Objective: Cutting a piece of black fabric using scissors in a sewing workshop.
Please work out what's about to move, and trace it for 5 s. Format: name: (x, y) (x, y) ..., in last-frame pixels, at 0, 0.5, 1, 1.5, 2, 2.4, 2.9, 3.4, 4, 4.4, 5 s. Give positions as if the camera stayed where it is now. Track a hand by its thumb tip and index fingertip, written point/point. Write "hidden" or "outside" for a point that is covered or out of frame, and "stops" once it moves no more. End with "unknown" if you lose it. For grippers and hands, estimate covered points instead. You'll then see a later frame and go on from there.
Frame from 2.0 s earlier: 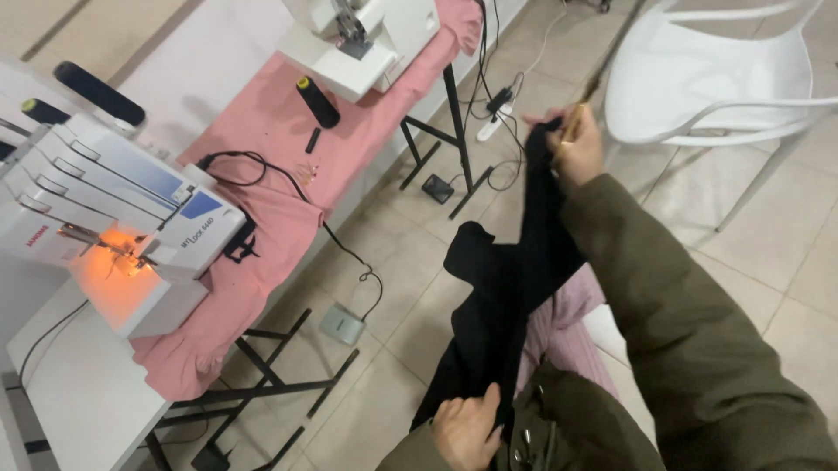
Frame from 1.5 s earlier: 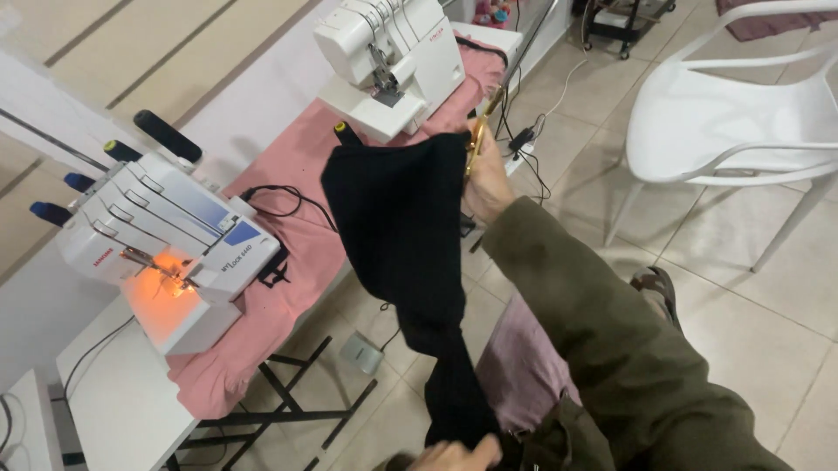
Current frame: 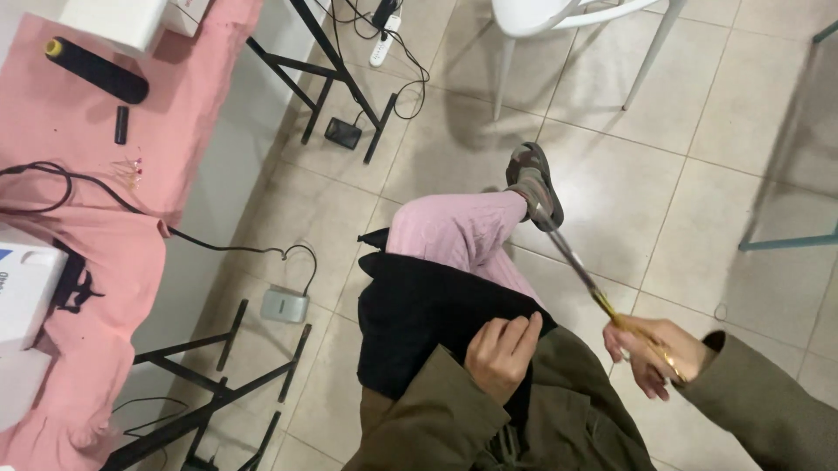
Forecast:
gold-handled scissors: (598, 296) (593, 348) (598, 350) (595, 350) (598, 350) (585, 342) (589, 345) (584, 340) (573, 331) (552, 323) (542, 318)
left hand: (530, 330)/(534, 316) (540, 346)/(547, 330) (542, 353)/(552, 333) (548, 358)/(556, 338) (551, 363)/(558, 339) (552, 364)/(559, 341) (558, 366)/(562, 344) (559, 366)/(563, 344) (562, 363)/(567, 341) (566, 363)/(567, 348) (566, 371)/(571, 355)
right hand: (615, 329)/(611, 345) (621, 400)/(615, 375) (624, 404)/(613, 376) (622, 400)/(616, 371) (627, 401)/(614, 370) (612, 393)/(605, 365) (616, 394)/(612, 367) (611, 389)/(606, 360) (600, 378)/(600, 355) (580, 367)/(576, 350) (570, 358)/(563, 341)

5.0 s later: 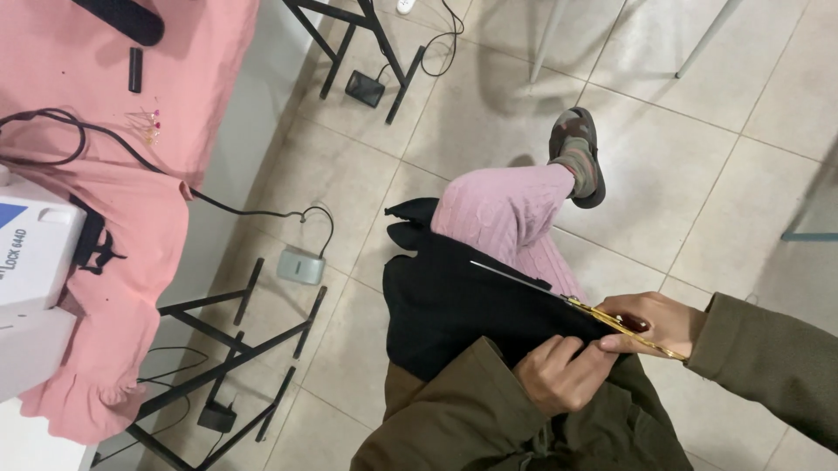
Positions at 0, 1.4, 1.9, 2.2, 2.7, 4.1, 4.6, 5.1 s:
black fabric piece: (466, 298) (467, 307) (466, 305) (473, 306) (474, 306) (541, 357) (531, 381) (534, 384)
gold-handled scissors: (572, 301) (540, 285) (545, 280) (538, 274) (546, 276) (612, 300) (560, 300) (569, 305)
left hand: (599, 360)/(606, 345) (604, 364)/(614, 345) (608, 360)/(618, 343) (615, 365)/(626, 350) (624, 367)/(635, 353) (488, 331)/(479, 308) (473, 373)/(468, 356) (488, 375)/(484, 360)
right hand: (599, 345)/(591, 326) (563, 325)/(562, 307) (566, 319)/(568, 298) (559, 313)/(560, 288) (568, 317)/(570, 297) (638, 335)/(629, 298) (598, 343)/(563, 281) (621, 352)/(567, 288)

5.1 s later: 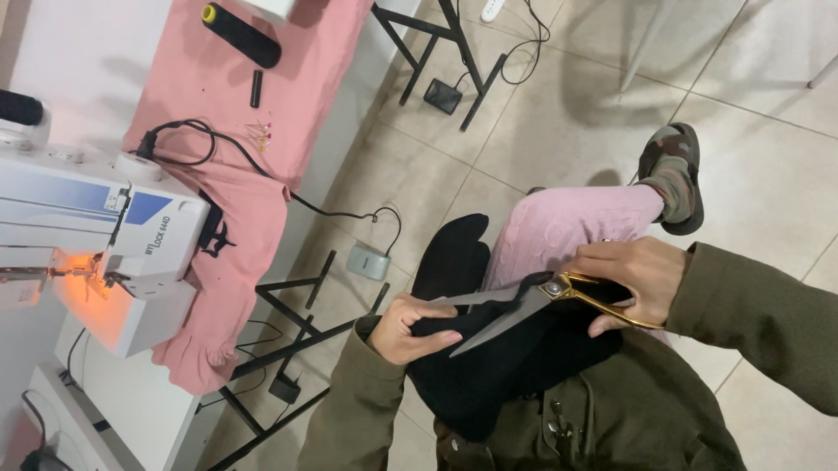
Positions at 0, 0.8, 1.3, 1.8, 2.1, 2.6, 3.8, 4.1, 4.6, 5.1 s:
black fabric piece: (498, 353) (489, 369) (505, 349) (513, 357) (511, 357) (513, 356) (521, 364) (521, 356) (522, 371) (518, 364)
gold-handled scissors: (555, 287) (642, 317) (646, 321) (648, 328) (627, 319) (639, 317) (645, 331) (618, 328) (639, 333) (641, 334)
left hand: (455, 336)/(456, 321) (504, 358)/(515, 346) (509, 353)/(520, 345) (506, 342)/(498, 333) (513, 350)/(515, 338) (516, 350)/(515, 342) (529, 356)/(522, 351) (541, 359)/(543, 347) (516, 367)/(513, 342) (473, 329)/(496, 305)
right hand: (595, 343)/(559, 269) (688, 376)/(642, 283) (681, 385)/(656, 298) (680, 391)/(661, 313) (670, 387)/(639, 301) (683, 380)/(658, 310) (687, 393)/(667, 327) (668, 390)/(650, 311) (680, 386)/(664, 321) (676, 387)/(660, 327)

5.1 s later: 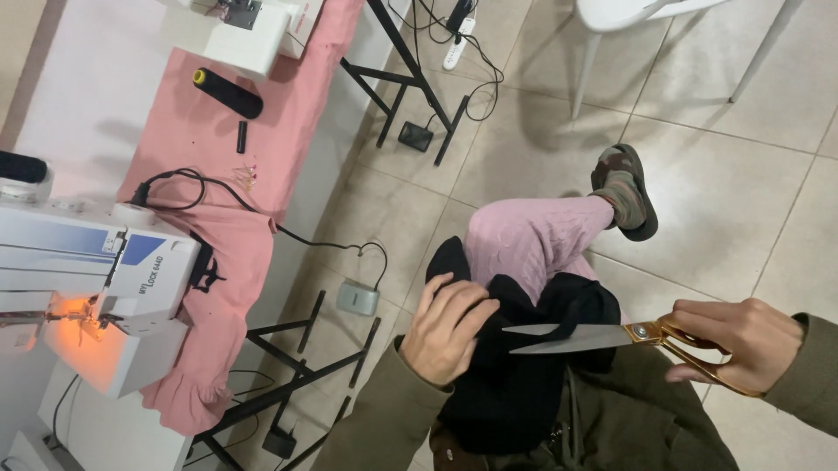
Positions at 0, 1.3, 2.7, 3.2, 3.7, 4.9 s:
gold-handled scissors: (643, 332) (594, 327) (622, 332) (596, 333) (607, 335) (599, 338)
left hand: (473, 334)/(492, 308) (518, 374)/(519, 359) (485, 345)/(485, 343) (491, 348)/(489, 350) (482, 345)/(486, 342) (502, 358)/(498, 344)
right hand: (682, 383)/(661, 324) (639, 375)/(608, 299) (668, 381)/(647, 318) (636, 390)/(610, 309) (640, 384)/(628, 329) (629, 388)/(616, 322)

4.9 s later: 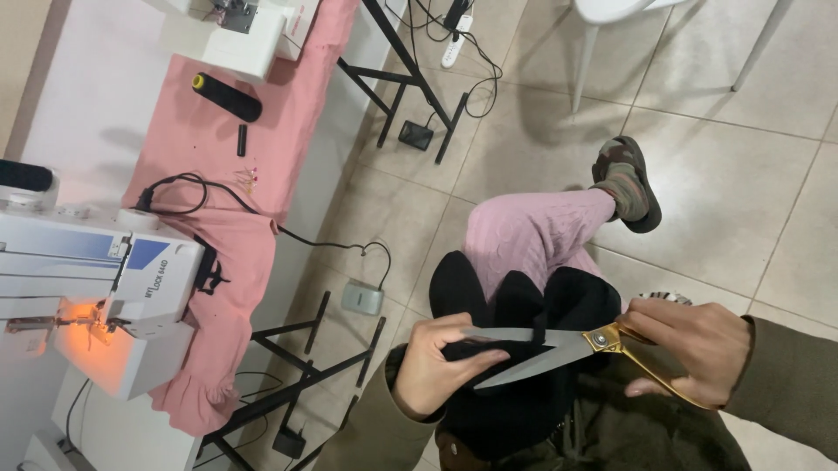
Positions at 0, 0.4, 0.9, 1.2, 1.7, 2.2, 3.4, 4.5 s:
gold-handled scissors: (601, 340) (589, 344) (581, 344) (586, 342) (615, 336) (590, 337) (582, 353) (586, 348)
left hand: (503, 357)/(499, 343) (510, 363)/(508, 355) (515, 359)/(515, 352) (507, 356)/(503, 353) (465, 325)/(469, 313) (483, 332)/(473, 341) (502, 369)/(503, 353) (452, 360)/(461, 350)
right hand: (629, 393)/(620, 325) (620, 393)/(613, 330) (616, 402)/(603, 325) (614, 390)/(610, 332) (641, 386)/(639, 332) (619, 396)/(613, 328) (617, 417)/(607, 340) (619, 409)/(603, 330)

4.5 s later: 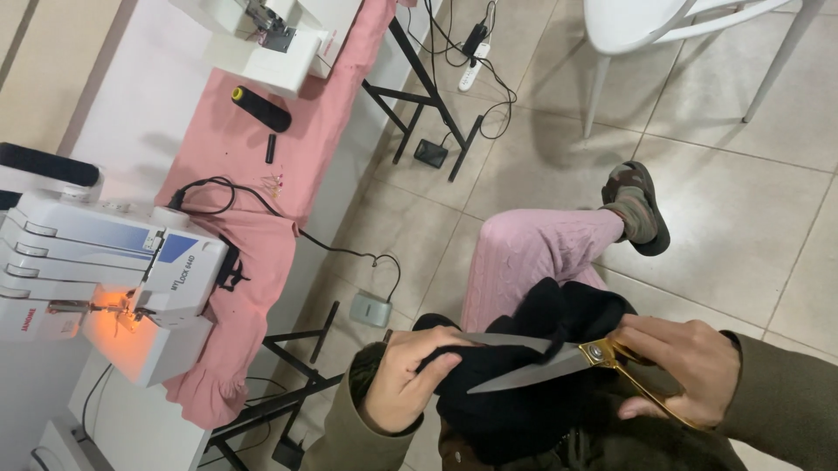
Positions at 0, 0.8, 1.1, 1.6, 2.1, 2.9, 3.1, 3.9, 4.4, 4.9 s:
black fabric piece: (524, 364) (529, 364) (531, 376) (529, 370) (534, 365) (522, 364) (514, 373) (511, 395) stops
gold-handled scissors: (596, 353) (606, 361) (592, 358) (587, 356) (590, 356) (612, 337) (605, 343) (579, 352) (569, 353) (560, 347)
left hand: (458, 353)/(468, 344) (463, 352)/(477, 348) (474, 363)/(484, 356) (484, 366)/(491, 356) (492, 366)/(492, 359) (439, 351)/(440, 339) (428, 339)/(434, 340) (416, 348)/(433, 357) (427, 353)/(437, 358) (433, 349)/(443, 351)
right hand: (626, 417)/(614, 337) (637, 417)/(622, 352) (629, 422)/(611, 346) (627, 420)/(607, 340) (630, 418)/(614, 343) (645, 393)/(635, 337) (637, 395)/(626, 333) (609, 408)/(593, 333) (608, 412)/(589, 334) (600, 413)/(579, 327)

